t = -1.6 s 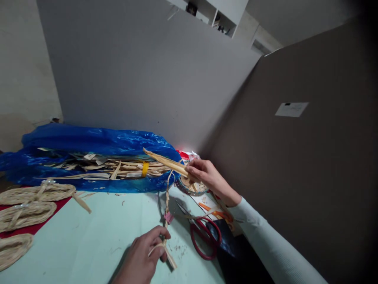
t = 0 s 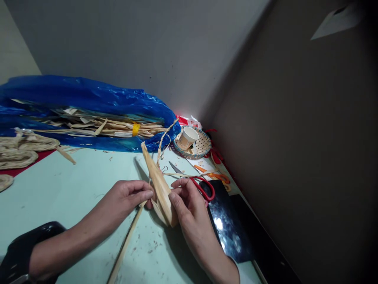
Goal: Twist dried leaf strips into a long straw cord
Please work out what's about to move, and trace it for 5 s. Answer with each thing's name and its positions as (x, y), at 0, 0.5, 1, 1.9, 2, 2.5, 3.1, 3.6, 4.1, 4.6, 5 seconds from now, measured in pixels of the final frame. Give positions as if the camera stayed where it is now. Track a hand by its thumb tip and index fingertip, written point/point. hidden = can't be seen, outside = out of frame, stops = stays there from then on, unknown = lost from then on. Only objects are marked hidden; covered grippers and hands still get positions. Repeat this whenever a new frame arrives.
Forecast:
braided straw cord: (159, 158) (160, 151) (162, 140) (158, 156) (157, 158) (159, 157) (158, 159) (158, 158) (159, 153) (159, 155) (158, 158)
wide dried corn husk: (160, 187) (161, 186) (166, 187) (161, 194) (159, 195) (159, 197) (155, 191) (270, 162) (243, 194) stops
torn corn husk strip: hidden hidden hidden hidden hidden hidden hidden (155, 217) (132, 183) (153, 214) (204, 224)
left hand: (157, 193)/(152, 204) (157, 193)/(152, 206) (156, 194)/(152, 205) (154, 181)/(148, 203) (151, 180)/(145, 197) (158, 195)/(156, 202) (154, 198)/(159, 203) (157, 197)/(155, 204) (141, 206)/(144, 214) (160, 191)/(159, 202) (155, 187)/(151, 185)
right hand: (168, 192)/(169, 191) (171, 190)/(167, 193) (177, 195)/(178, 199) (172, 212)/(171, 202) (174, 214)/(171, 202) (161, 201)/(158, 202) (158, 203)/(154, 205) (260, 166)/(262, 183) (132, 195)/(138, 197) (168, 166)/(162, 177) (184, 170)/(177, 185)

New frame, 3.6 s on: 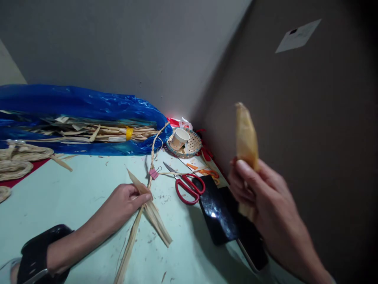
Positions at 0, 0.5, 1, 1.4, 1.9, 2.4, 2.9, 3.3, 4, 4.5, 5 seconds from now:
wide dried corn husk: (247, 156) (229, 186) stops
torn corn husk strip: (152, 212) (129, 184) (150, 208) (194, 212) (151, 194) (152, 194) (156, 197) (157, 208) (155, 209) (152, 210) (155, 240)
left hand: (153, 195)/(152, 201) (139, 203)/(142, 210) (156, 189)/(155, 199) (151, 186)/(148, 185) (151, 193)/(147, 192) (152, 195)/(149, 192) (151, 191)/(150, 191) (152, 192)/(148, 193) (153, 185)/(148, 195) (153, 189)/(146, 196) (154, 188)/(148, 193)
right hand: (234, 160)/(238, 174) (130, 194)/(135, 196) (161, 166)/(157, 176) (176, 169)/(170, 182) (155, 190)/(156, 200) (154, 196)/(154, 202) (160, 197)/(161, 205) (164, 213)/(167, 221) (136, 223)/(146, 228) (156, 196)/(157, 203) (150, 201)/(152, 213)

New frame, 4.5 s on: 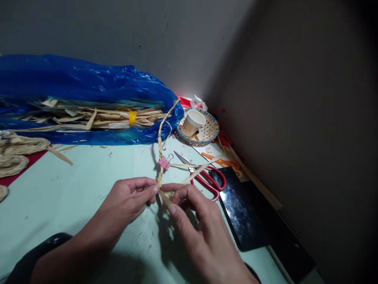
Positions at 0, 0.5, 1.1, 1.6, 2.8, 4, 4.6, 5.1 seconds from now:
torn corn husk strip: (167, 217) (172, 253) (182, 258) (178, 252) outside (175, 264) (179, 262) (179, 266)
left hand: (165, 189)/(158, 195) (166, 187)/(159, 191) (167, 191)/(159, 190) (168, 191)/(160, 197) (162, 192)/(159, 191) (162, 193)/(154, 188) (162, 193)/(158, 199) (158, 191)/(156, 207)
right hand: (170, 203)/(172, 211) (163, 204)/(166, 217) (170, 198)/(174, 208) (167, 197)/(172, 205) (168, 204)/(156, 194) (161, 192)/(160, 205) (161, 191)/(162, 205) (159, 196)/(164, 204)

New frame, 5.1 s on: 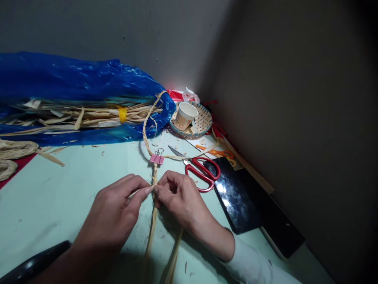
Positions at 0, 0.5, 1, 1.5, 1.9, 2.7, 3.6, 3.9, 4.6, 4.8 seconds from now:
torn corn husk strip: (175, 252) (183, 245) (200, 249) (161, 196) (156, 209) (142, 242) (143, 239) stops
thin dried leaf scrap: (187, 159) (187, 159) (187, 159) (187, 159) (187, 159) (187, 159) (202, 153) (199, 152) (218, 135) (271, 84)
left hand: (152, 185)/(151, 200) (151, 215)/(168, 216) (162, 183)/(159, 191) (161, 189)/(154, 197) (162, 189)/(150, 199) (162, 190)/(156, 199) (163, 186)/(152, 198) (162, 186)/(153, 195) unknown
right hand: (153, 189)/(159, 197) (155, 188)/(160, 194) (159, 187)/(160, 191) (170, 197)/(165, 202) (161, 199)/(155, 208) (159, 197)/(162, 212) (188, 157)/(185, 161) (190, 160)/(184, 166) (166, 166)/(159, 162) (223, 107)/(215, 104)

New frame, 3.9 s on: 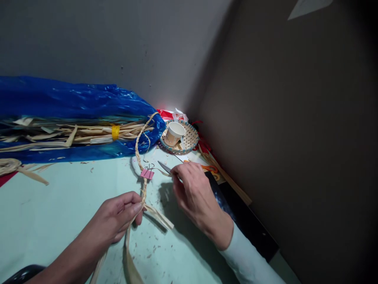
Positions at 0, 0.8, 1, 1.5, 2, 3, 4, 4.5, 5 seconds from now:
wide dried corn husk: (232, 183) (232, 183) (232, 183) (218, 162) (187, 228) (159, 238) (161, 241) (168, 237) (163, 237)
torn corn husk strip: (129, 257) (128, 257) (128, 258) (127, 253) (130, 257) (128, 264) (126, 269) (126, 267) (125, 270)
thin dried leaf scrap: (186, 168) (199, 154) (240, 113) (211, 143) stops
right hand: (178, 176)/(173, 181) (155, 182)/(149, 179) (205, 129)/(199, 125) (219, 166)/(219, 165) (182, 180)/(185, 173) (151, 209)/(148, 205) (157, 207)/(158, 200) (153, 215)/(158, 221) (150, 217)/(158, 223)

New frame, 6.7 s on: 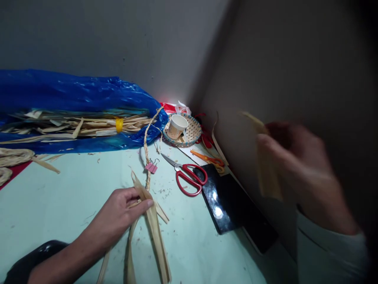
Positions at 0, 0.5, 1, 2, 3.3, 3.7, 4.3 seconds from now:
wide dried corn husk: (266, 158) (222, 171) stops
torn corn husk strip: (129, 252) (130, 249) (137, 236) (129, 228) (130, 233) (130, 232) (129, 238)
torn corn husk strip: (155, 229) (160, 244) (202, 244) hidden (158, 197) stops
left hand: (158, 202)/(157, 205) (156, 203)/(148, 211) (153, 186)/(148, 178) (155, 188)/(149, 195) (157, 190)/(150, 196) (159, 189)/(150, 200) (156, 192)/(148, 202)
right hand: (265, 135)/(262, 130) (141, 187)/(137, 195) (153, 194)/(157, 196) unknown

